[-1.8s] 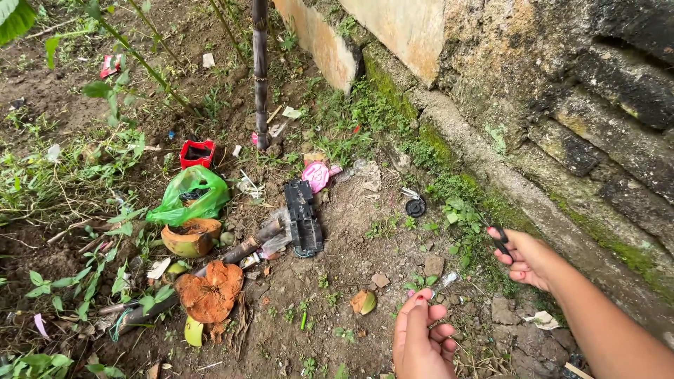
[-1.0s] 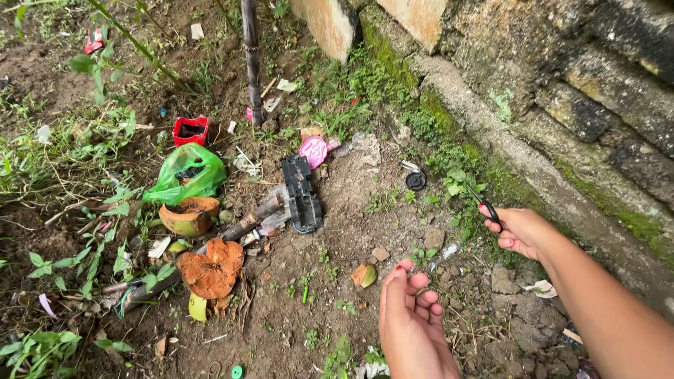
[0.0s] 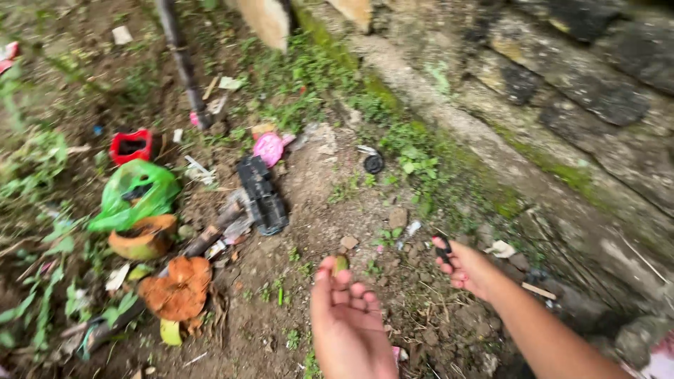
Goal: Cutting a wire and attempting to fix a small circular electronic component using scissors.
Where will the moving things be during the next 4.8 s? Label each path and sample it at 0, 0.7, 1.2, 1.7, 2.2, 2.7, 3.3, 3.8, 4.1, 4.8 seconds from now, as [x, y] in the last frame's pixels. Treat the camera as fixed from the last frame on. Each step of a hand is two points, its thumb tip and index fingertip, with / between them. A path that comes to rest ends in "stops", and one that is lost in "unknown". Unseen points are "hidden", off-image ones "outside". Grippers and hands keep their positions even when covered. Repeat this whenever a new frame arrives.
small black-handled scissors: [441, 243] [459, 227] [468, 236] [468, 234] [463, 240] [462, 234] [464, 222] [461, 224] [463, 222] [463, 233]
left hand: [318, 275]/[330, 259] [299, 281]/[307, 269] [310, 265]/[320, 249] [332, 264]/[342, 246] [332, 266]/[343, 247] [332, 266]/[344, 250] [347, 265]/[357, 250] [355, 265]/[362, 254] stops
right hand: [438, 241]/[443, 262] [460, 230]/[457, 244] [462, 231]/[469, 248] [465, 230]/[472, 249] [458, 239]/[459, 249] [459, 228]/[463, 249] [464, 217]/[463, 240] [459, 221]/[456, 246] [463, 216]/[459, 240] [461, 227]/[459, 241]

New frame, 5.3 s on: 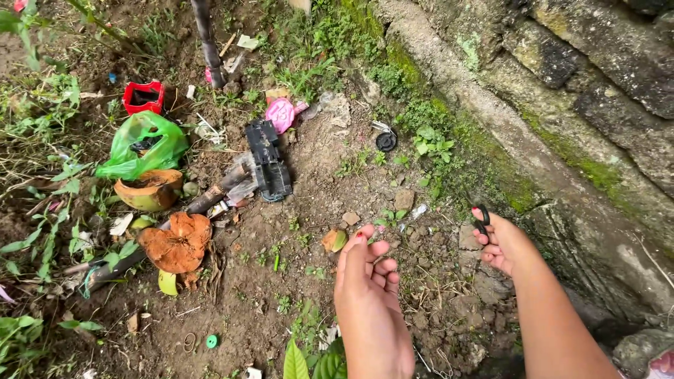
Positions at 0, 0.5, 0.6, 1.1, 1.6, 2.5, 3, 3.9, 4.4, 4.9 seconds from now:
small black-handled scissors: [478, 216] [478, 217] [477, 217] [483, 216] [478, 220] [466, 218] [469, 217] [477, 214] [489, 211] [491, 207]
right hand: [477, 210]/[480, 233] [478, 213]/[482, 229] [476, 215]/[480, 230] [485, 207]/[475, 232] [478, 215]/[477, 231] [466, 214]/[467, 229] [470, 212]/[467, 232] [478, 210]/[476, 226] [492, 205]/[488, 225] [491, 207]/[489, 222]

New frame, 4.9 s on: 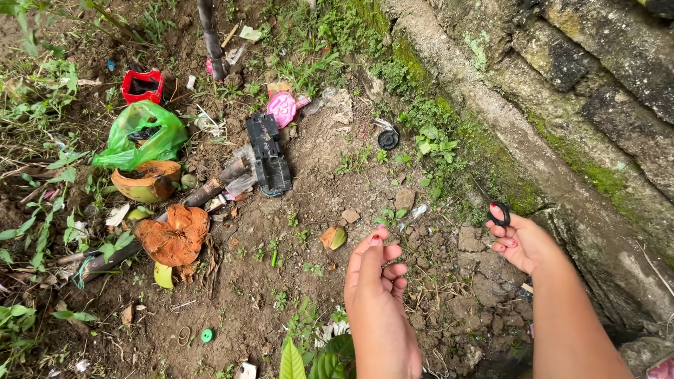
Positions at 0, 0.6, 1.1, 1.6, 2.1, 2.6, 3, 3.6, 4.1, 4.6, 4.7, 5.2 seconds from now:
small black-handled scissors: [495, 208] [490, 206] [505, 207] [508, 210] [504, 211] [499, 213] [499, 214] [499, 214] [495, 215] [497, 215] [495, 215] [489, 222]
right hand: [496, 208]/[492, 223] [494, 203]/[486, 223] [508, 203]/[500, 220] [513, 201]/[503, 222] [505, 207]/[503, 225] [502, 208]/[496, 227] [499, 209]/[495, 230] [499, 210]/[496, 228] [498, 210]/[491, 228] [496, 210]/[494, 226] [496, 211]/[495, 226] [487, 216]/[490, 241]

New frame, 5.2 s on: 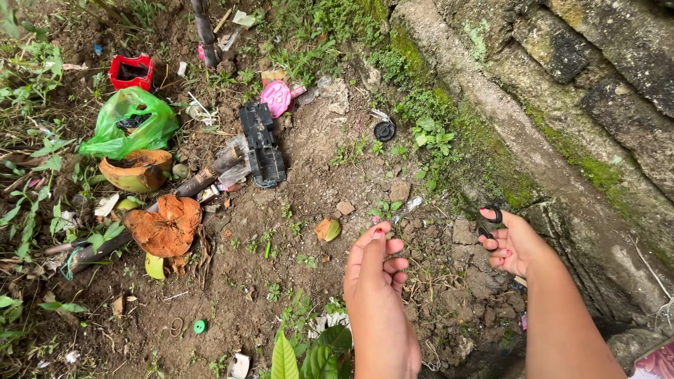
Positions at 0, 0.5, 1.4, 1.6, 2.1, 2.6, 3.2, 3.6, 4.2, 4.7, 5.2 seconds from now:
small black-handled scissors: [484, 216] [483, 214] [483, 214] [488, 215] [487, 218] [484, 218] [489, 217] [486, 219] [487, 219] [504, 219] [508, 234]
right hand: [482, 210]/[485, 235] [481, 207]/[476, 233] [482, 206]/[484, 224] [488, 208]/[488, 229] [489, 209]/[485, 234] [483, 211]/[483, 228] [489, 209]/[487, 235] [483, 214]/[486, 235] [483, 216]/[489, 233] [505, 212]/[504, 235] [509, 228]/[511, 255]

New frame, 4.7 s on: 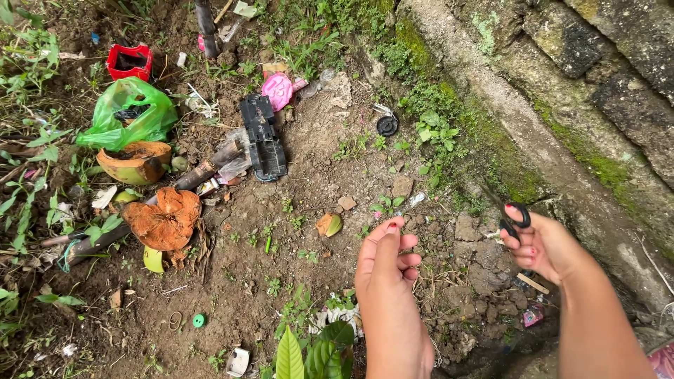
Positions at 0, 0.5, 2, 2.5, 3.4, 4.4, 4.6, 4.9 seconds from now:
small black-handled scissors: [509, 216] [512, 231] [495, 233] [488, 238] [493, 231] [495, 229] [496, 227] [482, 222]
right hand: [510, 209]/[508, 232] [513, 225]/[514, 252] [490, 230]/[499, 251] [488, 237]/[485, 249] [491, 228]/[497, 249] [493, 227]/[496, 246] [495, 225]/[495, 243] [489, 224]/[486, 237]

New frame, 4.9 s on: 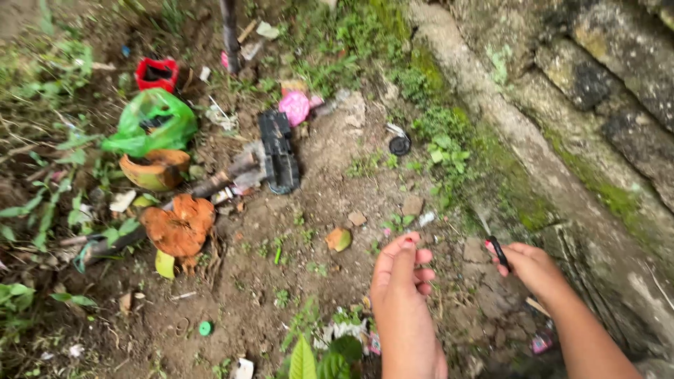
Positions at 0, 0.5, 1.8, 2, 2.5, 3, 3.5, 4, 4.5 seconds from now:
small black-handled scissors: [493, 244] [483, 210] [479, 209] [480, 203] [468, 203] [475, 217] [473, 232] [480, 211] [473, 211]
left hand: [407, 249]/[416, 239] [401, 249]/[411, 237] [392, 257]/[399, 248] [387, 258]/[393, 251] [391, 256]/[399, 248] [391, 255]/[399, 247] [388, 260]/[395, 251] [394, 267]/[399, 262] [427, 207]/[427, 213]
right hand: [500, 247]/[496, 260] [483, 202]/[478, 224] [479, 203]/[473, 227] [480, 195]/[470, 221] [469, 200]/[470, 216] [472, 216]/[474, 233] [472, 232]/[482, 247] [480, 204]/[475, 226] [473, 204]/[471, 226]

